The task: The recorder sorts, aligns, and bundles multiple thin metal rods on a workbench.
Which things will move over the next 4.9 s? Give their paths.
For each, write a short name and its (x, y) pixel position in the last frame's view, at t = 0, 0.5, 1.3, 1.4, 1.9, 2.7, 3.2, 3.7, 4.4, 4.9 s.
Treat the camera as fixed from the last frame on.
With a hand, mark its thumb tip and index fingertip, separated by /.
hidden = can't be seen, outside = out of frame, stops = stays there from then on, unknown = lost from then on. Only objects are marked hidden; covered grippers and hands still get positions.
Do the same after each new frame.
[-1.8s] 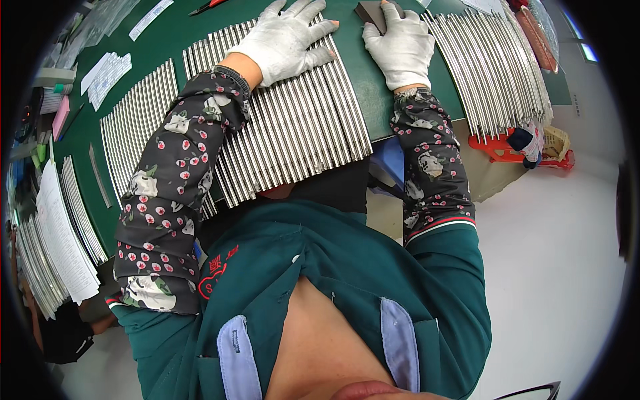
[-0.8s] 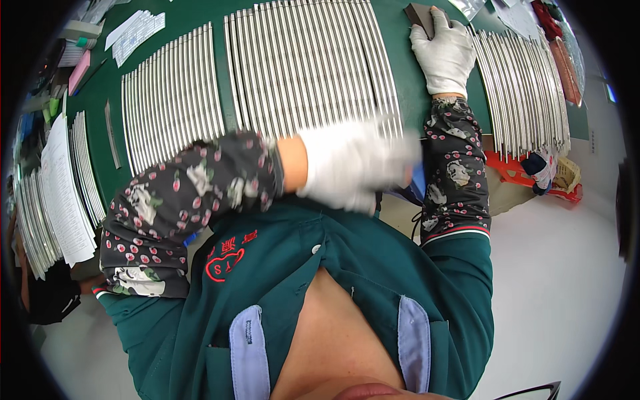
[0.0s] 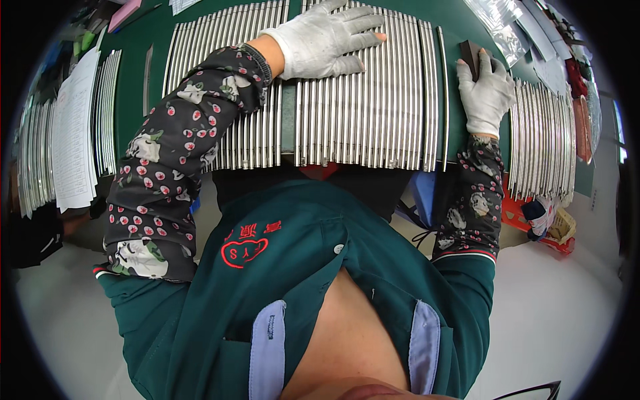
bunch of thin metal rods: (225, 45) (225, 45) (234, 70) (245, 70) (236, 64) (208, 47) (209, 68) (229, 67) stops
row of thin metal rods: (368, 95) (367, 76) (360, 57) (365, 58) (362, 57) outside (370, 61) (373, 66) (379, 66) (384, 74)
left hand: (362, 49)/(385, 20) (378, 72)/(386, 32) (222, 130)/(222, 54) (238, 134)/(238, 57) (241, 142)/(241, 64) (176, 148)/(162, 48) (131, 118)/(174, 39) (124, 104)/(171, 43) (142, 101)/(188, 50) (195, 109)/(205, 64)
right hand: (459, 62)/(482, 51) (411, 100)/(427, 47) (395, 111)/(406, 56) (397, 112)/(408, 56) (394, 113)/(407, 56) (229, 153)/(192, 122) (439, 108)/(452, 77) (444, 100)/(441, 75) (448, 100)/(451, 70) (449, 107)/(455, 73)

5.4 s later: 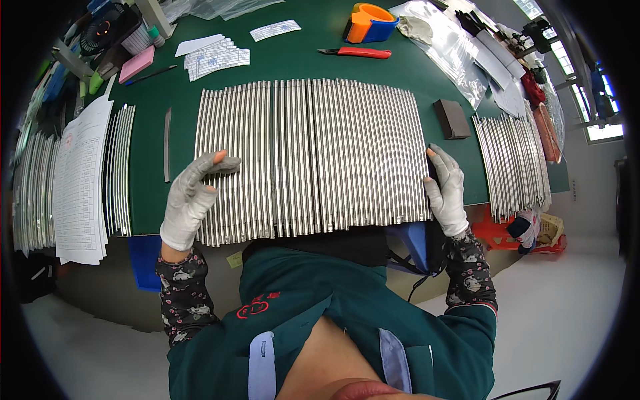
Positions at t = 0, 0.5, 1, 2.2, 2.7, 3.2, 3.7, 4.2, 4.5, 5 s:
bunch of thin metal rods: (256, 160) (255, 162) (258, 156) (241, 159) (231, 162) stops
row of thin metal rods: (370, 153) (367, 160) (366, 152) (370, 157) (373, 163) (372, 159) (368, 156) (370, 157) (374, 157) (383, 157)
left hand: (218, 192)/(222, 152) (211, 194)/(219, 155) (266, 213)/(263, 162) (251, 211)/(233, 153) (255, 226)/(242, 162) unknown
right hand: (427, 176)/(432, 151) (445, 135)/(451, 113) (388, 198)/(392, 148) (436, 188)/(441, 160) (440, 199)/(441, 192) (431, 201)/(436, 194) (423, 206)/(426, 195) (416, 209)/(417, 194) (411, 211)/(412, 196) (402, 212)/(399, 197)

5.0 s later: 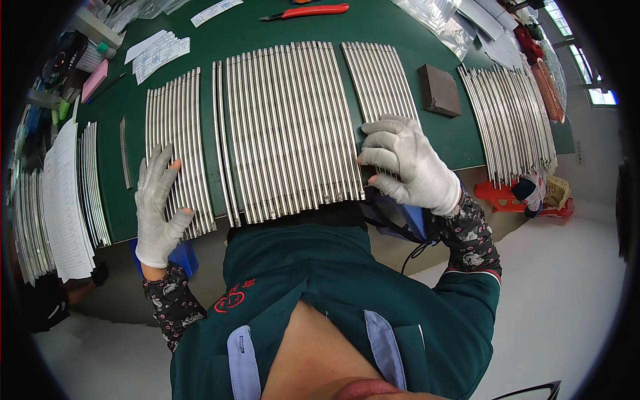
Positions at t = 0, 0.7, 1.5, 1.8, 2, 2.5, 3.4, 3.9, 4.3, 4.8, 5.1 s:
bunch of thin metal rods: (186, 150) (186, 150) (186, 150) (186, 150) (186, 150) (186, 150) (186, 150) (186, 150) (186, 150) (178, 159) (177, 160)
row of thin metal rods: (345, 120) (356, 112) (347, 100) (339, 98) (337, 95) (320, 96) (299, 98) stops
left hand: (196, 212)/(179, 157) (194, 212)/(176, 158) (181, 221)/(171, 160) (181, 221)/(171, 162) (180, 220)/(170, 161) (180, 224)/(168, 163) (178, 224)/(165, 166) (177, 224)/(163, 167) (162, 238)/(155, 170) (151, 239)/(147, 170) (145, 240)/(143, 168)
right hand: (372, 182)/(365, 166) (353, 183)/(343, 164) (328, 190)/(306, 165) (319, 193)/(300, 169) (317, 195)/(290, 171) (294, 199)/(271, 175) (261, 198)/(247, 175) (254, 194)/(232, 171) (241, 198)/(210, 173) (208, 198)/(187, 174) (198, 203)/(178, 176)

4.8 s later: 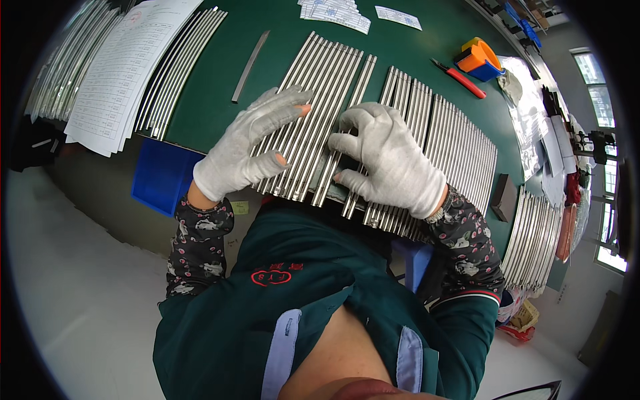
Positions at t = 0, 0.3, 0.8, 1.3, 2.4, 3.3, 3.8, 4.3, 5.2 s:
bunch of thin metal rods: (312, 116) (311, 116) (303, 115) (296, 115) (338, 125) (337, 126) stops
left hand: (287, 174)/(311, 108) (282, 170)/(309, 103) (262, 155)/(301, 94) (248, 147)/(290, 84) (211, 96)/(208, 79) (172, 93)/(164, 93) (179, 99)/(169, 98) (213, 127)/(191, 93) (216, 114)/(208, 82)
right hand: (339, 173)/(336, 140) (328, 170)/(325, 135) (319, 164)/(315, 127) (301, 154)/(302, 122) (280, 138)/(273, 106) (282, 138)/(267, 106) (283, 142)/(267, 108) (276, 136)/(259, 103) (249, 83)/(246, 77)

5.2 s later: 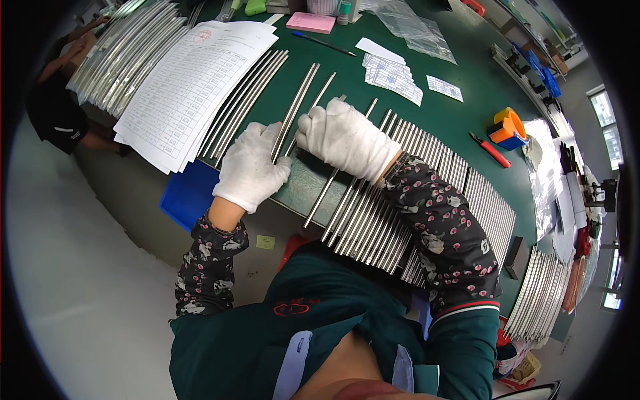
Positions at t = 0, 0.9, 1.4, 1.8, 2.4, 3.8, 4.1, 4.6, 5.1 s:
bunch of thin metal rods: (390, 195) (395, 191) (382, 193) (382, 193) (393, 195) (398, 225) (398, 230) (446, 255) (495, 133)
left hand: (284, 159)/(280, 126) (379, 221)/(393, 170) (380, 215)/(396, 170) unknown
right hand: (320, 137)/(317, 131) (517, 163)/(517, 159) (542, 184)/(541, 180) (556, 177)/(556, 179) (539, 206)/(542, 210) (426, 314)/(416, 323) (408, 293)/(381, 283) (416, 339)/(404, 324) (514, 154)/(537, 93)

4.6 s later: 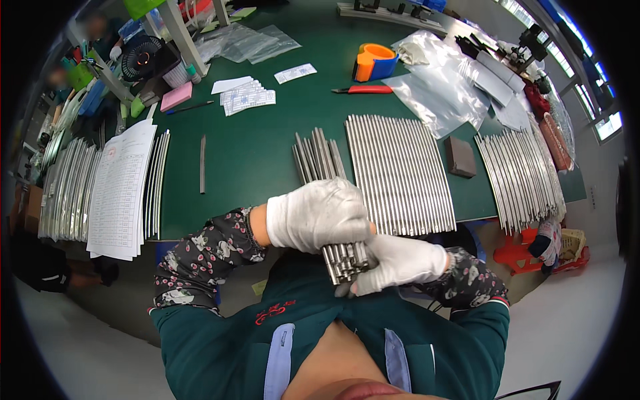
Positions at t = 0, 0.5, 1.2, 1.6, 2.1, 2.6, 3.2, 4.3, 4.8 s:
bunch of thin metal rods: (332, 200) (306, 79) (315, 112) (321, 104) (302, 106) (306, 122) (276, 106) (303, 107) (311, 104)
dark rectangular block: (460, 157) (460, 157) (460, 157) (460, 157) (460, 157) (461, 155) (462, 154) (345, 3) outside
left hand: (349, 235)/(364, 226) (326, 113)/(322, 73) (325, 178)/(334, 148) (332, 171)/(330, 139) (338, 81)/(309, 34) (339, 79)/(318, 56) (301, 68)/(280, 38) (328, 63)/(308, 36) (339, 69)/(315, 41)
right hand: (344, 287)/(334, 280) (280, 86)/(288, 24) (287, 116)/(285, 51) (290, 112)/(287, 58) (286, 92)/(296, 18) (239, 69)/(255, 63) (461, 134)/(479, 120) (340, 6)/outside (337, 2)/outside

